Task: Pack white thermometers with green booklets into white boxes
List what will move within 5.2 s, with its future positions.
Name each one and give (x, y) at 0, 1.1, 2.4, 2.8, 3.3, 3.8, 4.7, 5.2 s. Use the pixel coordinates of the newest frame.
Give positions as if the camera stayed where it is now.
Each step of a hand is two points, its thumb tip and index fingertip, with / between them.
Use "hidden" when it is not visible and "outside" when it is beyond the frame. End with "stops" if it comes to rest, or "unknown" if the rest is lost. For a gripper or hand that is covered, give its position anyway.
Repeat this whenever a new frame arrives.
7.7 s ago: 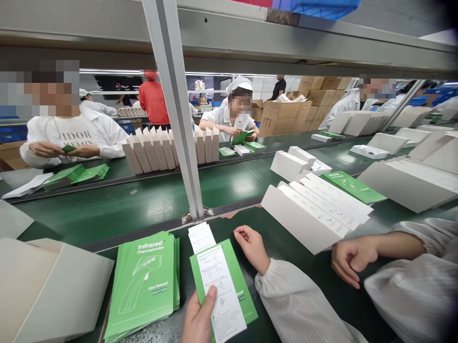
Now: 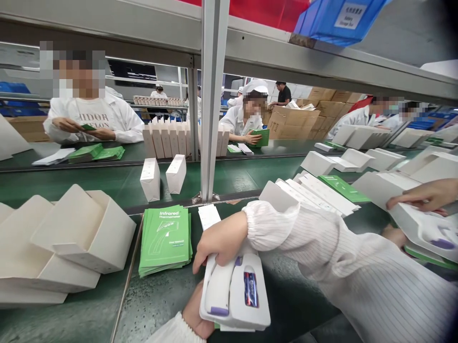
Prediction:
white thermometer in a plastic tray: (235, 284) (235, 269) (278, 226) (244, 221) (241, 231) (242, 238) (243, 243) (243, 243)
white cardboard box: (92, 232) (92, 232) (187, 269) (229, 299) (230, 307) (233, 315) (237, 328) (238, 330)
left hand: (227, 272)/(234, 260) (208, 260)/(230, 258) (200, 261)/(198, 229) (234, 256)/(234, 234) (220, 259)/(223, 240) (221, 261)/(225, 239) (225, 268)/(223, 241) (226, 270)/(224, 243)
right hand: (219, 258)/(196, 277) (241, 227)/(226, 233) (305, 193)/(286, 188) (267, 191)/(252, 191) (260, 203)/(245, 203) (255, 207)/(241, 205) (249, 209)/(239, 211) (254, 207)/(241, 211)

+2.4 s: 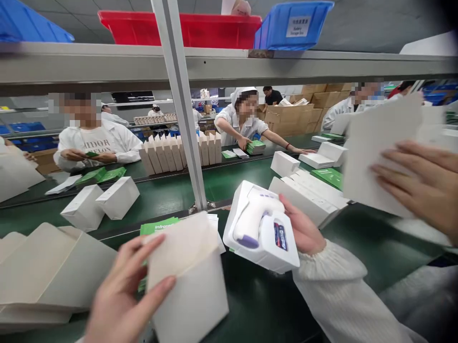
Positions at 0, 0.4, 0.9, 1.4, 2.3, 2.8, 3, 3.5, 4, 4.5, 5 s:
white thermometer in a plastic tray: (260, 229) (231, 227) (231, 237) (230, 244) (232, 249) (232, 249) (234, 252) (238, 268) hidden hidden hidden
white cardboard box: (188, 281) (232, 309) (235, 317) (238, 326) (244, 340) (245, 342) (248, 341) (249, 340) (246, 329) (244, 328) (246, 341)
left hand: (178, 271)/(177, 240) (217, 263)/(219, 241) (208, 267)/(212, 248) (209, 269)/(215, 247) (213, 276)/(214, 249) (215, 278)/(215, 251) (215, 270)/(214, 251) (216, 272)/(213, 250) (207, 285)/(204, 268) (212, 298)/(218, 298) (209, 304)/(205, 291)
right hand: (282, 194)/(265, 191) (250, 195)/(236, 196) (247, 207)/(233, 209) (242, 212)/(230, 212) (237, 214)/(228, 217) (242, 212)/(229, 217) (239, 219)/(230, 221) (243, 248)/(237, 255) (251, 279)/(248, 259) (252, 289)/(244, 299) (255, 294)/(251, 276)

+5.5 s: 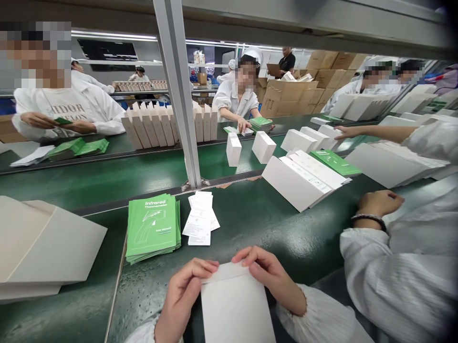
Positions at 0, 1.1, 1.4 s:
left hand: (204, 276)/(211, 282) (214, 286)/(222, 269) (211, 265)/(224, 265)
right hand: (249, 266)/(247, 270) (246, 284)/(240, 271) (247, 278)/(239, 260)

